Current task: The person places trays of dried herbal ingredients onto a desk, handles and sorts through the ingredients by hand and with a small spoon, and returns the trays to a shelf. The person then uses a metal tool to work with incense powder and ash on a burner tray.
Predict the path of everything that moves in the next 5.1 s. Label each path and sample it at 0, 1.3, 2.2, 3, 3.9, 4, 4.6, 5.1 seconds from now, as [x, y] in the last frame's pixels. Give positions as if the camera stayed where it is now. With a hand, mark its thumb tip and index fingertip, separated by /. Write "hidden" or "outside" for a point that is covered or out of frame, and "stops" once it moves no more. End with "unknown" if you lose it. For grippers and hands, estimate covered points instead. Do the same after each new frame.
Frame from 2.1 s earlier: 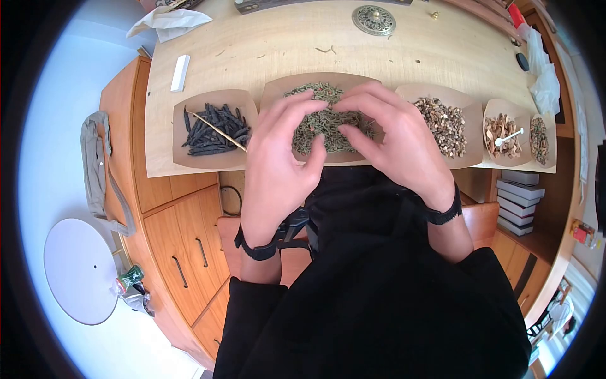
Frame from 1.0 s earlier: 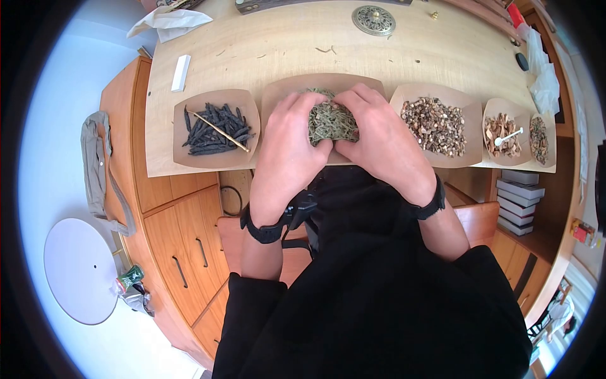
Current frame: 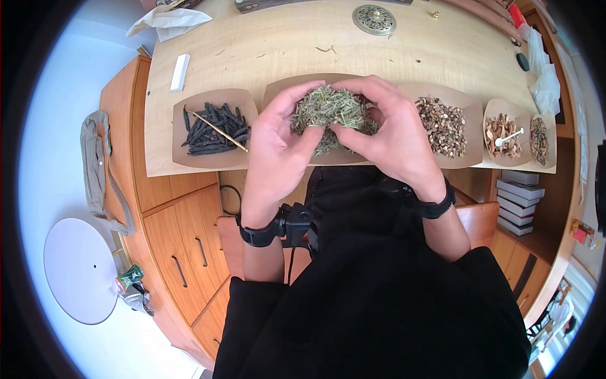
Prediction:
bunch of dried green herbs: [331, 110] [329, 123] [333, 127] [334, 120] [333, 113] [334, 114] [330, 120] [334, 123]
left hand: [321, 127]/[321, 83] [287, 114]/[324, 87] [322, 149]/[326, 95] [320, 133]/[322, 103] [316, 123]/[319, 88] [317, 122]/[323, 89] [308, 128]/[320, 92] [311, 133]/[320, 96]
right hand: [339, 126]/[336, 89] [361, 116]/[339, 92] [346, 145]/[338, 96] [348, 130]/[336, 102] [345, 124]/[334, 90] [345, 124]/[334, 90] [355, 122]/[337, 91] [357, 120]/[337, 88]

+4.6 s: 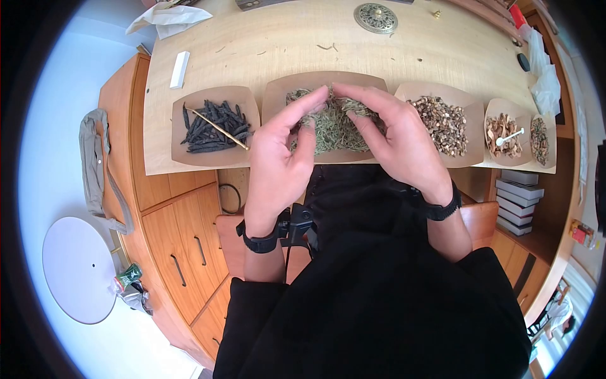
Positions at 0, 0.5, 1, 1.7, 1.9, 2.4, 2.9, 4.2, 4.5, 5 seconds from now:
left hand: [309, 126]/[322, 90] [313, 130]/[322, 94] [319, 123]/[321, 101] [354, 135]/[345, 115] [346, 125]/[341, 118] [328, 107]/[315, 105] [323, 119]/[316, 93] [369, 136]/[346, 98] [381, 132]/[361, 95] [368, 127]/[360, 96]
right hand: [357, 120]/[339, 89] [360, 118]/[340, 86] [366, 107]/[353, 90] [412, 92]/[357, 63] [437, 100]/[363, 58] [400, 109]/[364, 60] [367, 112]/[359, 91] [495, 137]/[494, 125] [498, 136]/[498, 124] [502, 137]/[502, 124]

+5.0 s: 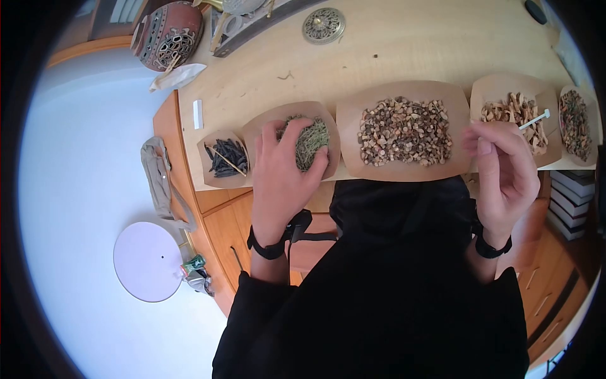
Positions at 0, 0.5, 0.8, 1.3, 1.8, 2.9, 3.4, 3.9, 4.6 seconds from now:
bunch of dried green herbs: [309, 142] [296, 142] [288, 142] [274, 144] [273, 146] [297, 146] [285, 147] [272, 140] [266, 144]
left hand: [321, 149]/[307, 123] [304, 148]/[295, 124] [295, 148]/[285, 128] [280, 147]/[267, 130] [271, 152]/[259, 130] [294, 166]/[295, 129] [287, 154]/[282, 133] [270, 148]/[252, 129] [264, 155]/[243, 142]
right hand: [482, 139]/[473, 122] [482, 145]/[474, 127] [482, 146]/[473, 129] [480, 146]/[471, 131] [479, 146]/[471, 131] [471, 147]/[462, 132] [471, 149]/[462, 133] unknown

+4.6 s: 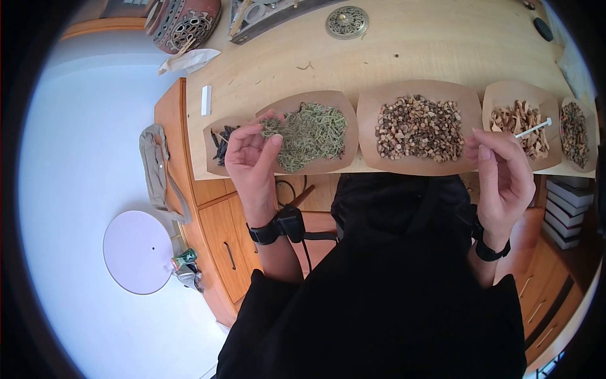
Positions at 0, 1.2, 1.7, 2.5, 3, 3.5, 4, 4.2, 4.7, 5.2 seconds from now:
bunch of dried green herbs: [282, 130] [315, 131] [320, 129] [294, 134] [279, 128] [272, 130] [267, 132] [270, 132] [317, 135] [317, 135]
left hand: [279, 141]/[260, 125] [323, 140]/[293, 119] [329, 137]/[308, 114] [300, 133]/[289, 119] [285, 129]/[270, 111] [277, 131]/[262, 116] [273, 132]/[258, 120] [275, 136]/[263, 121] [309, 156]/[309, 125] [305, 161]/[327, 114]

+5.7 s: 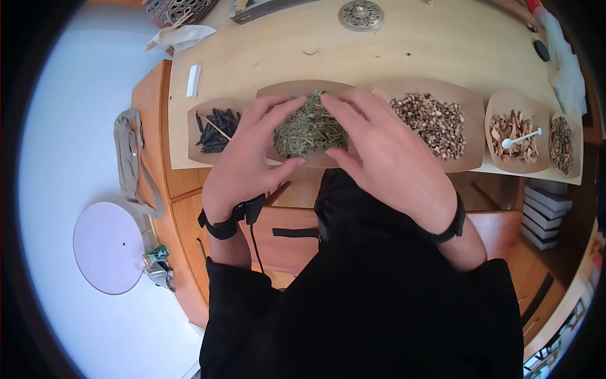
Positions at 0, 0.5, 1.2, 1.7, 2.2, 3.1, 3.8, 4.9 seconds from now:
bunch of dried green herbs: [310, 128] [304, 125] [305, 124] [302, 118] [305, 118] [301, 115] [297, 114] [287, 115]
left hand: [297, 157]/[301, 97] [297, 147]/[293, 98] [298, 139]/[290, 105] [299, 132]/[291, 98] [298, 132]/[297, 95] [283, 121]/[291, 88] [243, 118]/[282, 88] [220, 124]/[266, 83]
right hand: [341, 150]/[331, 101] [328, 145]/[302, 96] [320, 134]/[302, 101] [318, 130]/[309, 93] [319, 132]/[316, 95] [313, 126]/[312, 95] [325, 117]/[307, 90] [337, 77]/[295, 80]

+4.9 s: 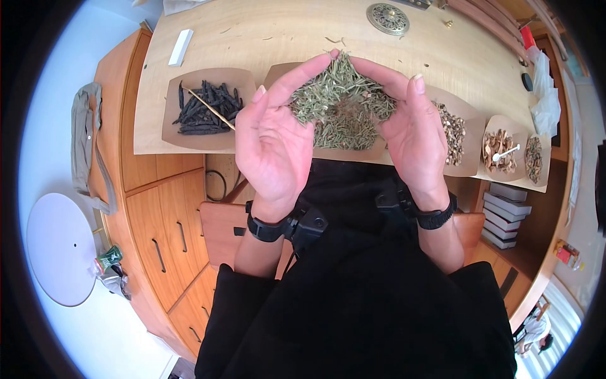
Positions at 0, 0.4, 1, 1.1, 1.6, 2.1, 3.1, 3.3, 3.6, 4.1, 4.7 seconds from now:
bunch of dried green herbs: [341, 97] [340, 101] [339, 105] [339, 107] [341, 114] stops
left hand: [246, 90]/[319, 55] [247, 95]/[317, 56] [251, 101]/[323, 62] [255, 104]/[324, 64] [252, 111]/[323, 68] [281, 113]/[327, 84] [369, 170]/[348, 105] [379, 175]/[358, 107] [377, 172]/[356, 105] [396, 185]/[359, 82] [388, 158]/[344, 82]
right hand: [415, 74]/[354, 62] [417, 74]/[353, 61] [418, 77]/[352, 62] [422, 79]/[353, 62] [423, 85]/[353, 66] [421, 99]/[351, 83] [501, 132]/[375, 43] [498, 140]/[370, 44] unknown

